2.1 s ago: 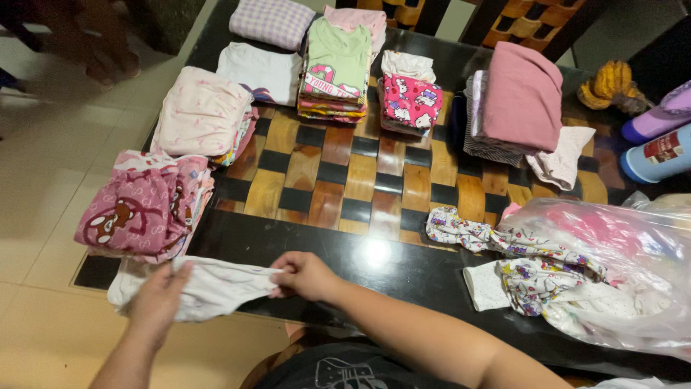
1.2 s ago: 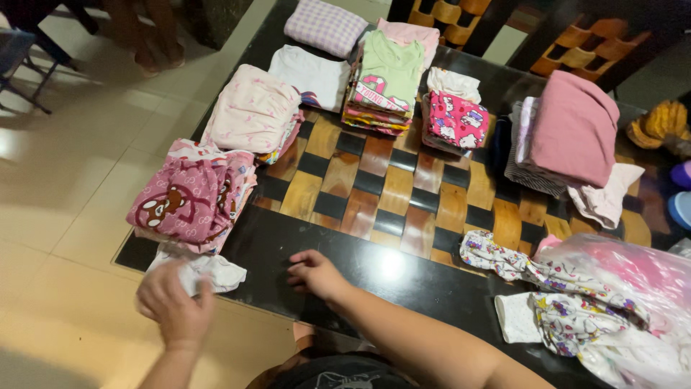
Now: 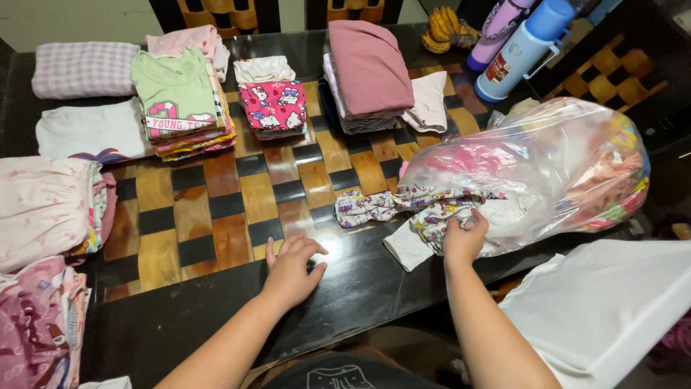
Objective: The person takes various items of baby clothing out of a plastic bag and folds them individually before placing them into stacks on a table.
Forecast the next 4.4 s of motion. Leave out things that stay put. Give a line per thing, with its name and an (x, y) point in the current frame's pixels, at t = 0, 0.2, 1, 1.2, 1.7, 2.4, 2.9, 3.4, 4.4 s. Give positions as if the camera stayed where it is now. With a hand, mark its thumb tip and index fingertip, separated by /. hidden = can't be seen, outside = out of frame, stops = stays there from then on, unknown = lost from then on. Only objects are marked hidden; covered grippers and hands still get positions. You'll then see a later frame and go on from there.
unicorn print baby pants: (426, 213) (415, 207) (302, 242) (314, 245) (289, 253) (249, 221) (239, 228) (246, 233) (228, 182)
left hand: (324, 267)/(323, 256) (332, 266)/(330, 250) (276, 249)/(272, 208) (279, 265)/(299, 231) (229, 239)/(226, 227) (119, 188)/(131, 180) (137, 203)/(145, 192) (220, 216)/(206, 150) (200, 89)/(213, 77)
right hand: (452, 218)/(476, 214) (443, 209)/(444, 202) (412, 228)/(414, 219) (352, 229)/(350, 205) (325, 238)/(315, 228) (332, 146)/(303, 139) (282, 174)/(308, 163) (262, 176)/(288, 165) (280, 191)/(272, 204)

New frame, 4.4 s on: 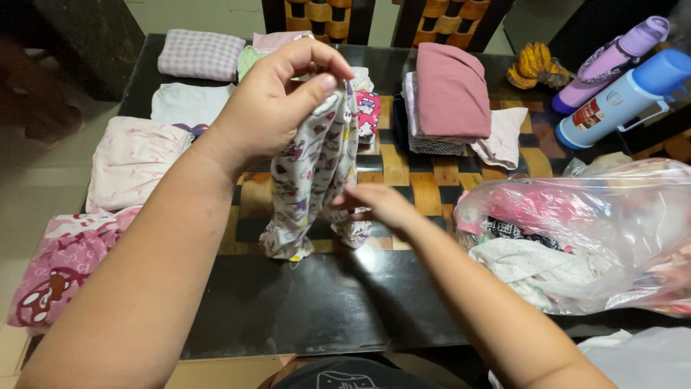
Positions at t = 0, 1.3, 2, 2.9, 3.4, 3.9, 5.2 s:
unicorn print baby pants: (315, 168) (363, 158) (318, 231) (313, 232) (318, 231) (311, 233) (298, 233)
left hand: (336, 81)/(348, 73) (269, 95)/(268, 85) (261, 231)/(251, 205) (269, 251)/(249, 218) (272, 258)/(249, 220) (273, 259)/(253, 221) (313, 268)/(300, 254)
right hand: (350, 187)/(339, 198) (480, 113)/(475, 88) (395, 269)/(411, 264) (431, 261)/(434, 243) (450, 209)/(446, 199) (428, 242)/(428, 235) (411, 234)/(417, 231)

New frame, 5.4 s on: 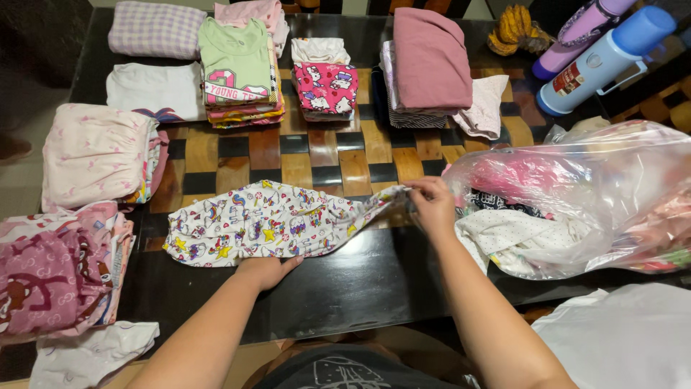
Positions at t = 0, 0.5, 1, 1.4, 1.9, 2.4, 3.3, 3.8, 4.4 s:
unicorn print baby pants: (283, 223) (287, 224) (288, 224) (286, 224) (295, 222) (298, 224) (295, 224) (301, 225) (306, 225)
left hand: (301, 258)/(288, 243) (303, 257)/(288, 244) (295, 249)/(287, 236) (294, 250)/(287, 239) (295, 252)/(289, 242) (295, 253)/(289, 243) (308, 237)/(297, 201) (289, 265)/(266, 213) (337, 265)/(339, 230)
right hand: (412, 193)/(409, 186) (411, 229)/(418, 231) (404, 236)/(410, 231) (400, 233)/(409, 221) (426, 200)/(421, 207) (413, 234)/(424, 209) (408, 220)/(409, 213) (425, 214)/(431, 197) (419, 227)/(420, 222)

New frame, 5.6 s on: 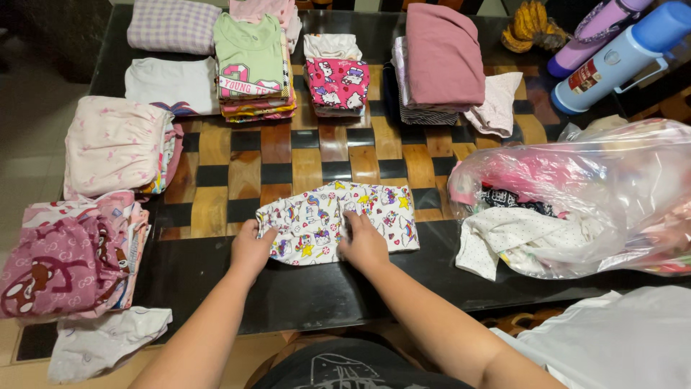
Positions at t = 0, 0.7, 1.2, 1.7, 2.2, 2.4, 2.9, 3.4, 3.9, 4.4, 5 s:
unicorn print baby pants: (335, 221) (371, 216) (368, 223) (368, 232) (358, 76) (343, 91) (339, 88) (349, 90) stops
white dotted baby pants: (513, 236) (513, 236) (513, 236) (513, 236) (513, 236) (513, 236) (513, 236) (513, 236) (527, 243) (522, 197) (425, 201)
left hand: (274, 230)/(266, 227) (358, 235)/(356, 214) (341, 226)/(317, 206) (345, 227)/(338, 217) (337, 44)/(325, 9) (310, 95)/(309, 87) (289, 195)/(292, 189) (346, 200)/(349, 193) (420, 226)/(420, 219) (446, 202)/(464, 221) (381, 194)/(396, 182)
right hand: (342, 242)/(348, 214) (395, 215)/(393, 208) (387, 227)/(395, 219) (391, 229)/(379, 229) (363, 121)/(353, 116) (347, 112)/(339, 112) (345, 108)/(337, 113) (401, 198)/(400, 192) (500, 238)/(517, 233) (429, 253)/(425, 250) (472, 208)/(456, 201)

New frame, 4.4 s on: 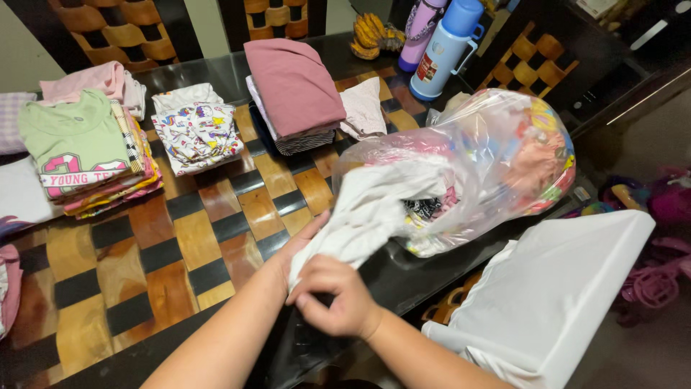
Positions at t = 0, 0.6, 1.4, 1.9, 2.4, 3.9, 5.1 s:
white dotted baby pants: (362, 216) (298, 234) (209, 283) (223, 280) (198, 305) (92, 287) (147, 235)
left hand: (328, 221)/(352, 232) (255, 241)/(268, 222) (172, 284)/(114, 271) (192, 269)/(191, 248) (194, 290)/(189, 249) (36, 248)/outside (182, 249)/(194, 235)
right hand: (304, 301)/(298, 300) (357, 215)/(343, 212) (276, 286)/(268, 268) (253, 265)/(244, 226) (220, 254)/(216, 236) (231, 204)/(250, 200) (153, 195)/(143, 172)

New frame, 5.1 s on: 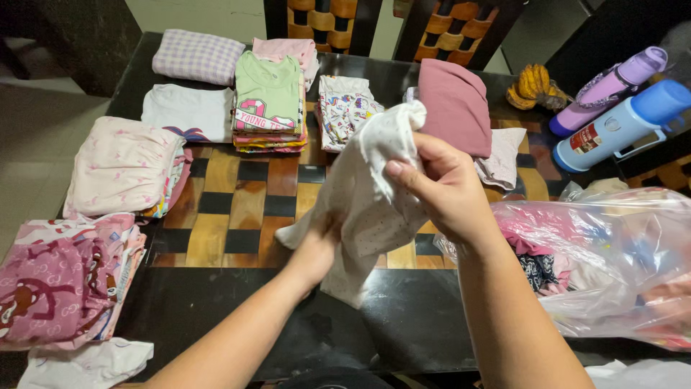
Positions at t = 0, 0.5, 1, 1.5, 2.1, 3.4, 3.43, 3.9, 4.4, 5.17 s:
white dotted baby pants: (367, 194) (388, 203) (373, 192) (370, 182) (368, 215) (309, 230) (309, 229) (305, 233) stops
left hand: (342, 215)/(347, 208) (394, 260)/(408, 222) (307, 189)/(302, 196) (303, 183)/(302, 168) (325, 187)/(308, 163) (218, 243)/(193, 237) (218, 243)/(194, 239) (192, 231)/(183, 237) (200, 234)/(182, 224) (219, 251)/(192, 243)
right hand: (392, 168)/(386, 149) (422, 165)/(413, 135) (441, 157)/(452, 158) (450, 151)/(457, 137) (406, 179)/(416, 134) (408, 253)/(414, 233) (406, 255)/(410, 236) (417, 250)/(413, 241) (417, 237)/(415, 228) (372, 244)/(379, 217)

